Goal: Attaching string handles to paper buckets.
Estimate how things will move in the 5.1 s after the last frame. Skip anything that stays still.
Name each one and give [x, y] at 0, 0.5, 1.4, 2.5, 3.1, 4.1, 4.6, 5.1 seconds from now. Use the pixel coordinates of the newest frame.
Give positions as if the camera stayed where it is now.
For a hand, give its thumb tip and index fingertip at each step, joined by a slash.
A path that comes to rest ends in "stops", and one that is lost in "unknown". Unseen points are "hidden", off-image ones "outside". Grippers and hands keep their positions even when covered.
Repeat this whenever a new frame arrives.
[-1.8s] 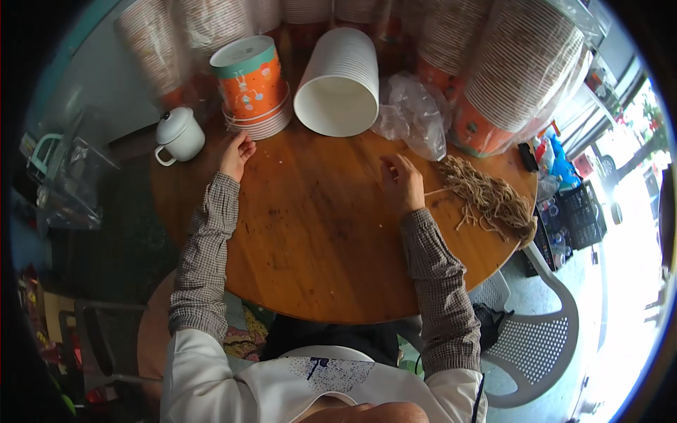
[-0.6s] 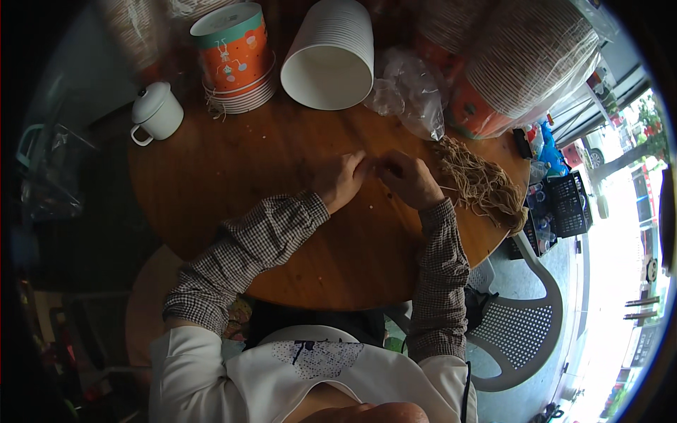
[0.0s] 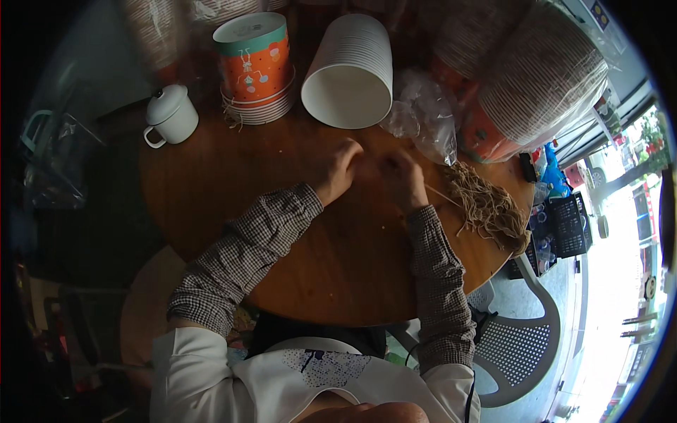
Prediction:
orange printed paper bucket: [347, 93] [347, 93] [339, 113] [375, 132] [383, 144] [384, 137] [388, 132] [391, 142]
piece of tan twine: [435, 191] [434, 166] [450, 197] [417, 197] [450, 212] [456, 210] [396, 147] [457, 211]
left hand: [356, 159]/[359, 146] [314, 115]/[301, 93] [289, 114]/[281, 105] [320, 123]/[319, 120] [351, 194]/[351, 166] [350, 185]/[346, 176] [348, 161]/[347, 159] [346, 182]/[349, 169]
right hand: [385, 161]/[385, 155] [390, 127]/[388, 121] [413, 140]/[408, 140] [354, 173]/[358, 169] [424, 142]/[419, 140] [428, 141]/[420, 140] [405, 150]/[399, 152] [421, 144]/[415, 142]

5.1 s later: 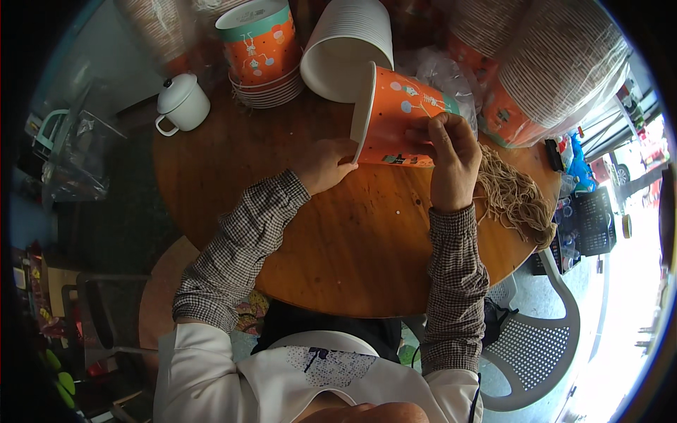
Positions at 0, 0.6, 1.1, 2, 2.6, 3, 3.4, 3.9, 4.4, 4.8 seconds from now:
orange printed paper bucket: [403, 118] [384, 138] [401, 111] [402, 109] [407, 117] [396, 108] [401, 109] [401, 110] [397, 108] [396, 106]
piece of tan twine: [478, 197] [433, 116] [465, 200] [407, 185] [411, 185] [406, 187] [408, 186] [412, 185] [454, 200] [436, 197]
left hand: [360, 165]/[363, 151] [352, 123]/[351, 130] [361, 154]/[371, 123] [364, 160]/[375, 144] [368, 165]/[372, 134] [364, 153]/[370, 137] [365, 157]/[367, 129] [371, 164]/[365, 130] [364, 145]/[364, 127] [365, 147]/[367, 135]
right hand: [437, 122]/[431, 120] [446, 124]/[439, 121] [415, 132]/[417, 127] [350, 173]/[343, 162] [349, 174]/[345, 162] [343, 178]/[339, 168] [350, 176]/[346, 166] [353, 172]/[352, 164] [413, 130]/[409, 133] [378, 149]/[378, 149]

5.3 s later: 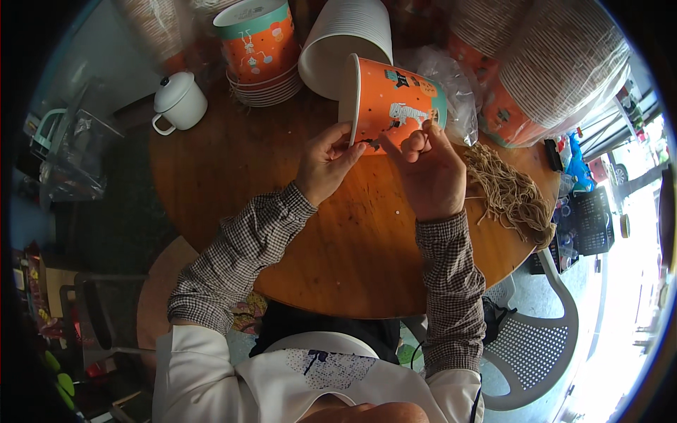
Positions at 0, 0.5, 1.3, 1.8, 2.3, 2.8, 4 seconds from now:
piece of tan twine: [470, 197] [456, 198] [442, 199] [438, 198] [440, 198] [440, 198] [366, 147]
left hand: [365, 144]/[367, 127] [365, 145]/[358, 137] [339, 128]/[351, 130] [359, 143]/[368, 126] [360, 143]/[368, 127] [363, 146]/[370, 129] [355, 138]/[349, 142]
right hand: [437, 127]/[430, 127] [412, 133]/[405, 133] [383, 148]/[392, 145] [380, 148]/[390, 146] [379, 150]/[392, 147] [378, 152]/[389, 152] [372, 150]/[375, 147]

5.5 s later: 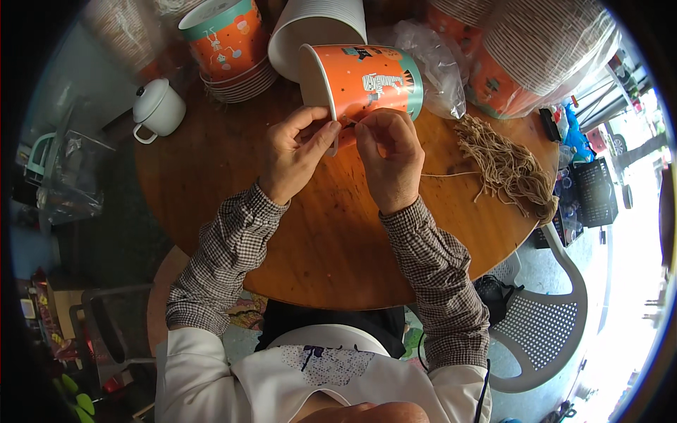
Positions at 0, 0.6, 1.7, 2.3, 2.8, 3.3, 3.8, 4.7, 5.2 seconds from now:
orange printed paper bucket: [362, 89] [362, 90] [343, 91] stops
piece of tan twine: [429, 176] [428, 176] [294, 98] [346, 153] [338, 126] [346, 128] [340, 131] [382, 152] [371, 136]
left hand: [338, 123]/[341, 118] [341, 133]/[348, 121] [275, 95]/[274, 79] [349, 141]/[352, 139] [322, 113]/[337, 122] [335, 120]/[343, 118] [326, 117]/[325, 116] [349, 135]/[347, 132] [346, 133]/[344, 126]
right hand: [361, 129]/[368, 123] [358, 132]/[365, 125] [376, 124]/[377, 114] [362, 136]/[360, 122] [350, 149]/[350, 129] [362, 140]/[367, 131] [359, 142]/[358, 131] [383, 123]/[381, 123] [383, 126]/[384, 118]

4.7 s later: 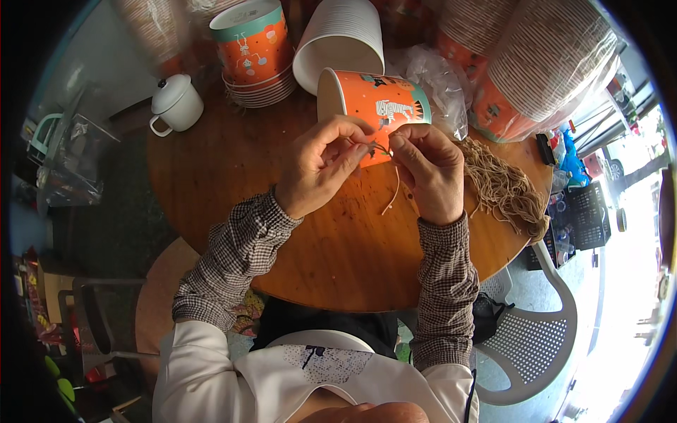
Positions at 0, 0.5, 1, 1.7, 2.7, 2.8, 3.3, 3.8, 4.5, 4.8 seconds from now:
piece of tan twine: [394, 164] [383, 150] [363, 154] [371, 171] [365, 169] [364, 169] [359, 164] [364, 166] [367, 170] [367, 172]
left hand: [366, 147]/[364, 144] [361, 146]/[361, 139] [357, 138]/[352, 134] [364, 148]/[372, 147] [358, 140]/[366, 143] [359, 142]/[366, 141] [352, 133]/[358, 132] [355, 142]/[361, 134] [362, 151]/[367, 153] [357, 142]/[364, 146]
right hand: [396, 139]/[394, 139] [395, 142]/[396, 135] [362, 165]/[362, 154] [374, 144]/[373, 140] [371, 145]/[373, 142] [371, 147]/[376, 143] [368, 151]/[375, 145] [373, 150]/[379, 147] [373, 145]/[372, 145] [379, 143]/[377, 139]

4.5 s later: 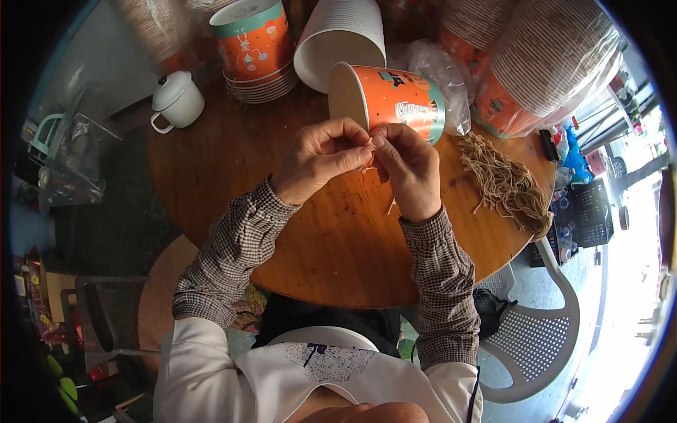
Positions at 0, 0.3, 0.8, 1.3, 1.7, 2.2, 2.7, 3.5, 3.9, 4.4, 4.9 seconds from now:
orange printed paper bucket: [387, 107] [387, 107] [387, 107] [387, 107] [387, 107] [387, 107] [387, 107] [384, 108] [372, 157] [355, 136] [369, 121]
piece of tan twine: [369, 165] [370, 167] [370, 169] [370, 166] [374, 160] [375, 162] [377, 169] [388, 151] [396, 183] [372, 179] [421, 157]
left hand: [364, 145]/[369, 148] [359, 137]/[366, 140] [367, 150]/[373, 148] [364, 147]/[373, 142] [359, 138]/[363, 129] [358, 142]/[359, 136] [354, 132]/[350, 134] [368, 142]/[369, 139] [330, 119]/[338, 113] [330, 138]/[334, 129] [370, 159]/[368, 155]
right hand: [376, 140]/[374, 139] [381, 137]/[380, 133] [376, 149]/[378, 143] [389, 135]/[387, 134] [396, 131]/[395, 132] [408, 130]/[407, 130] [416, 127]/[413, 130] [419, 144]/[434, 122] [438, 165]/[437, 149] [406, 151]/[408, 135] [490, 142]/[493, 127]

